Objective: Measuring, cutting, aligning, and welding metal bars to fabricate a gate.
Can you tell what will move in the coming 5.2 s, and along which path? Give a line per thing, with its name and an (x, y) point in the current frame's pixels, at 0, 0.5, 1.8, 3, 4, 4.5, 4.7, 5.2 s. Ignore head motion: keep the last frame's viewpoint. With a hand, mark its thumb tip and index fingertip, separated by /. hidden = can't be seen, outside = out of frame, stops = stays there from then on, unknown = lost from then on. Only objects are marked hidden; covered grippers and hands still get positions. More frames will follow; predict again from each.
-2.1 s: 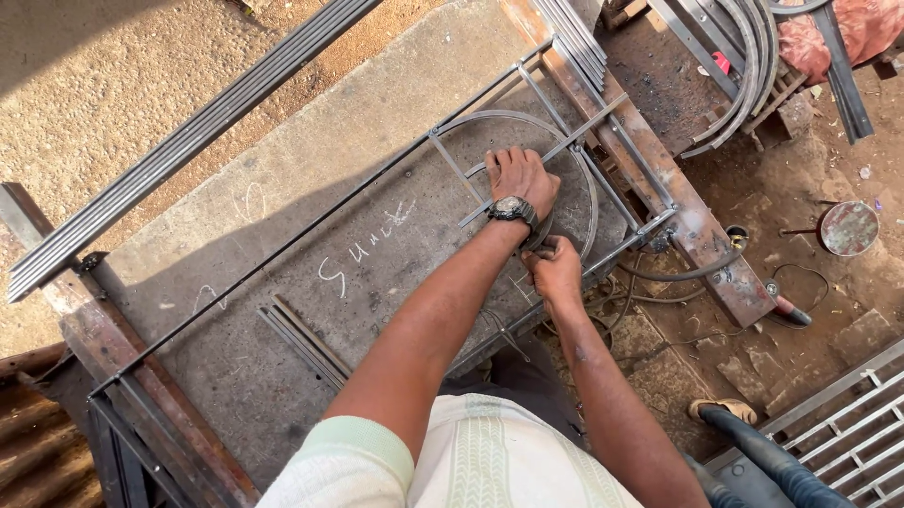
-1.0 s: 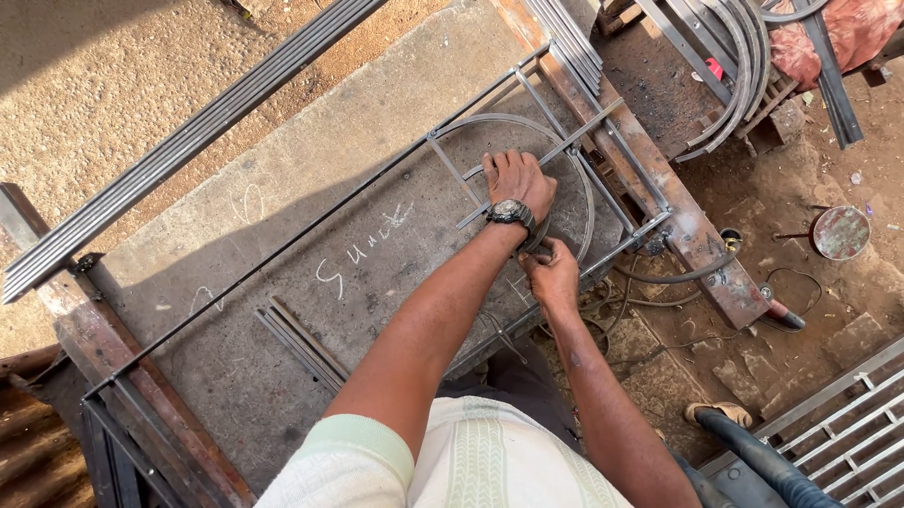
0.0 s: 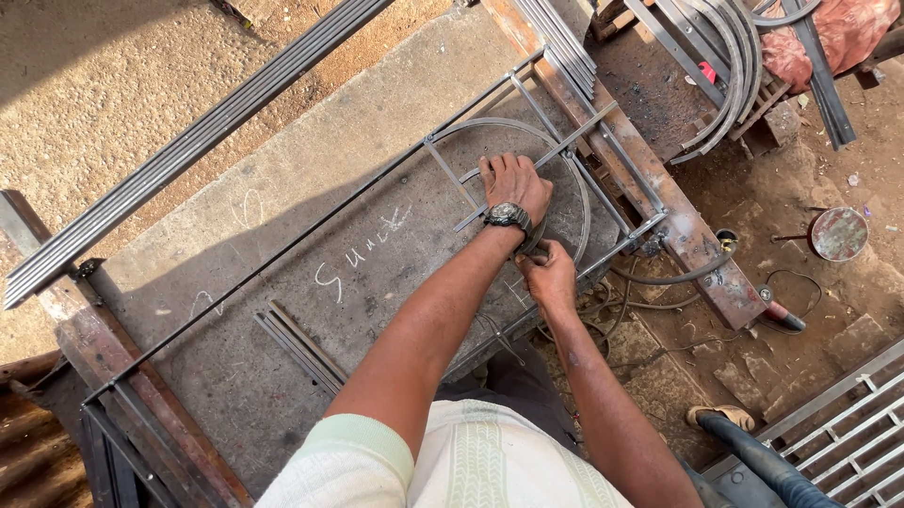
blue and black welding electrode holder: hidden hidden (837, 311) (555, 325) (554, 320) (554, 319) (554, 320) (594, 326)
right hand: (518, 260)/(530, 245) (523, 256)/(544, 239) (803, 319)/(850, 300) (524, 375)/(575, 316) (522, 370)/(568, 317) (523, 371)/(574, 312) (522, 369)/(571, 311) (553, 356)/(600, 326)

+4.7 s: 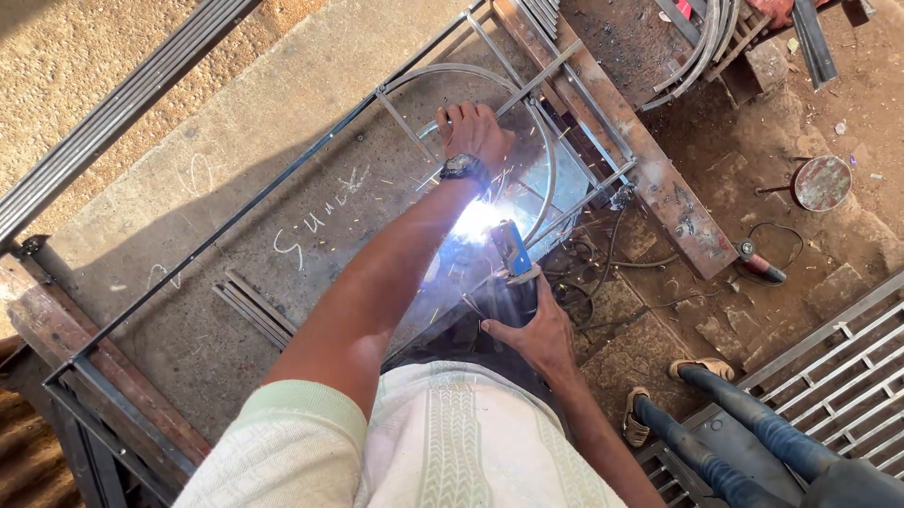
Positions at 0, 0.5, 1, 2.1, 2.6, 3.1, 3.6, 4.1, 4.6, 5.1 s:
blue and black welding electrode holder: (518, 275) (560, 280) (588, 256) (470, 134) (471, 135) (473, 136) (468, 137) (473, 130) (468, 127) (463, 142)
left hand: (506, 134)/(481, 120) (503, 133)/(481, 120) (504, 131)/(482, 120) (472, 144)/(472, 146) (458, 140)/(479, 144) (454, 103)/(486, 100) (452, 111)/(488, 102) (455, 107)/(482, 100) (447, 106)/(476, 95) (443, 120)/(455, 98)
right hand: (485, 326)/(536, 266) (517, 312)/(567, 279) (548, 289)/(581, 259) (456, 189)/(498, 111) (458, 191)/(494, 113) (465, 188)/(499, 114) (472, 191)/(488, 105) (471, 189)/(491, 113) (469, 175)/(489, 116) (462, 202)/(491, 114)

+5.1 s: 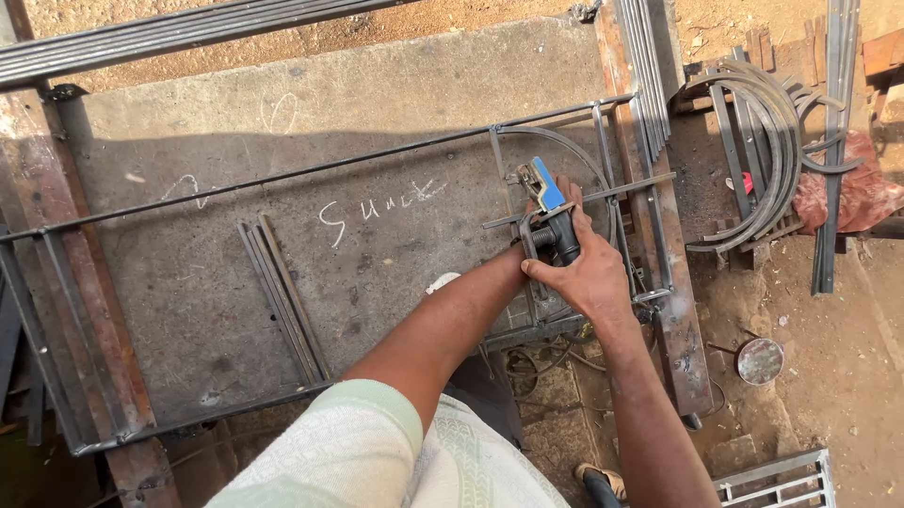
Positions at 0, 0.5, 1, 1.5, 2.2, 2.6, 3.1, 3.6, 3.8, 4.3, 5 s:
blue and black welding electrode holder: (552, 219) (548, 214) (546, 212) (550, 219) outside outside (845, 452) (683, 333) (683, 324) (686, 328) (696, 341)
white and green tape measure: (444, 281) (444, 281) (444, 281) (444, 281) (444, 281) (444, 281) (444, 281) (444, 281) (444, 281) (439, 286) (421, 324)
left hand: (523, 181)/(546, 172) (494, 224)/(499, 207) (523, 221)/(512, 196) (570, 207)/(548, 183) (578, 214)/(564, 189) (564, 237)/(561, 188) (383, 344)/(355, 314) (435, 370)/(402, 355) (472, 361)/(441, 346) (480, 311)/(435, 286) (455, 343)/(417, 330)
right hand: (528, 269)/(585, 207) (525, 265)/(579, 207) (523, 264)/(575, 200) (520, 264)/(576, 191) outside outside (884, 432)/(851, 422) (707, 319)/(700, 318) (693, 312)/(681, 311) (694, 320)/(681, 325) (690, 248)/(698, 217)

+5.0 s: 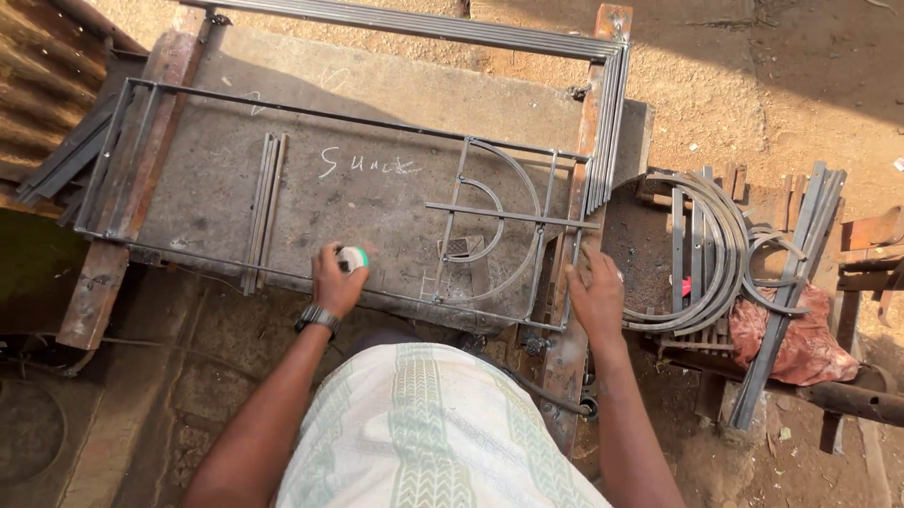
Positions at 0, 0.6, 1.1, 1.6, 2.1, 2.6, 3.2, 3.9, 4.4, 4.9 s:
white and green tape measure: (352, 260) (290, 366) (296, 362) (276, 386) (185, 311) (341, 276) (352, 294) (355, 239) stops
short straight steel bar: (510, 216) (502, 215) (466, 249) (373, 217) (301, 179) (296, 185) stops
left hand: (360, 269)/(338, 245) (278, 346)/(289, 335) (299, 352)/(295, 344) (283, 376)/(267, 372) (191, 303)/(169, 301) (262, 263)/(260, 233) (290, 284)/(293, 272) (312, 271)/(298, 270) stops
right hand: (569, 267)/(585, 245) (549, 229)/(552, 226) (493, 294)/(495, 275) (395, 254)/(382, 242) (285, 234)/(290, 222) (335, 249)/(341, 253) (338, 274)/(363, 271) (349, 237)/(368, 216) (446, 280)/(455, 273) (401, 259)/(427, 241)

